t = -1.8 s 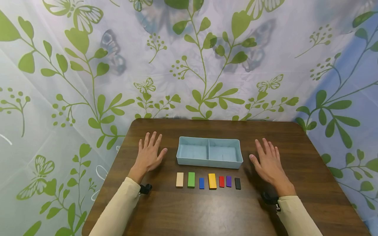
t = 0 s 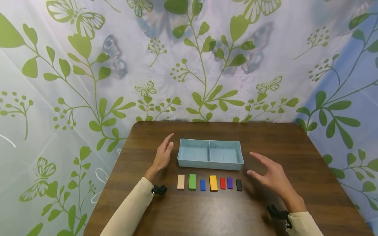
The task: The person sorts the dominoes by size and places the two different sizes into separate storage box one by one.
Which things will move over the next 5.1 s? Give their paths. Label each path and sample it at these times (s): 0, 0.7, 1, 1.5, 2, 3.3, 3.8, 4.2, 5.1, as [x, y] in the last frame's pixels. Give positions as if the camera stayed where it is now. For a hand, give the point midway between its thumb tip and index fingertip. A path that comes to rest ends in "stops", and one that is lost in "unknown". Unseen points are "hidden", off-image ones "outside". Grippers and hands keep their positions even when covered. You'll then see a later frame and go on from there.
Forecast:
small black domino: [239, 185] [239, 185] [239, 185] [239, 185] [239, 185] [240, 165] [232, 156] [226, 154] [215, 152]
left hand: [176, 138] [182, 140] [184, 141] stops
right hand: [252, 164] [245, 177] [244, 181] [242, 184] [242, 185] [244, 165] [236, 157] [229, 155] [218, 151]

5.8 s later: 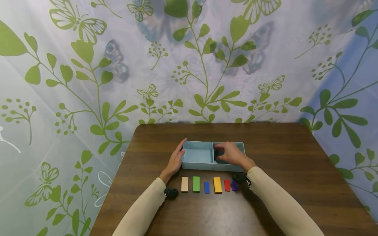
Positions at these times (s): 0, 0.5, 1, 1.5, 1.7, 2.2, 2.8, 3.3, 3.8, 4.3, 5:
right hand: [219, 153] [218, 154] [218, 154] [219, 154] [220, 153] [223, 153] [230, 161] [236, 169] [237, 177] [238, 182] [237, 184]

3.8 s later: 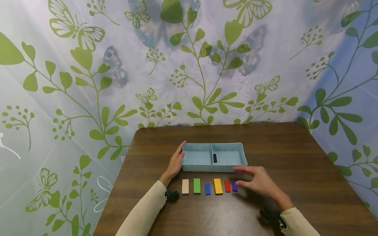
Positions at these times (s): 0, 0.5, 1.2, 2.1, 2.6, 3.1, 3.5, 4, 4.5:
small purple domino: [234, 186] [234, 186] [235, 186] [236, 183] [237, 178] [237, 170] [235, 164] [232, 159] [227, 156]
right hand: [237, 178] [238, 182] [237, 185] [239, 182] [241, 178] [241, 170] [239, 164] [235, 159] [231, 157]

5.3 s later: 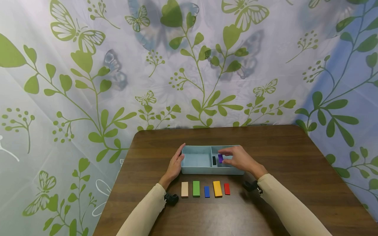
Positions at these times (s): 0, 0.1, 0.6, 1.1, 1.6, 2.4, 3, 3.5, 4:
right hand: [224, 158] [223, 158] [221, 158] [220, 159] [220, 159] [222, 156] [225, 159] [228, 164] [231, 171]

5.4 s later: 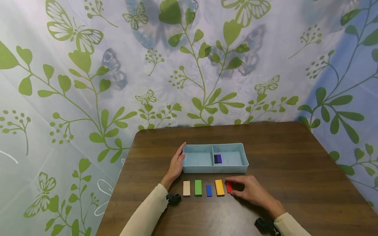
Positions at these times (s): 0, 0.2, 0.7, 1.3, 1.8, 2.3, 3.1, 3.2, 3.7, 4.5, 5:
small red domino: [229, 187] [229, 187] [231, 183] [233, 173] [235, 167] [231, 160] [226, 157] stops
right hand: [232, 187] [232, 187] [234, 183] [236, 174] [238, 167] [235, 161] [228, 157] [227, 157] [225, 157] stops

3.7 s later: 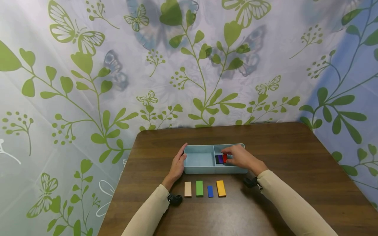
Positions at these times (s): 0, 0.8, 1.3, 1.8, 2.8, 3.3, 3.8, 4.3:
right hand: [226, 158] [225, 158] [225, 157] [224, 156] [219, 171] [216, 181] [213, 185] [211, 189]

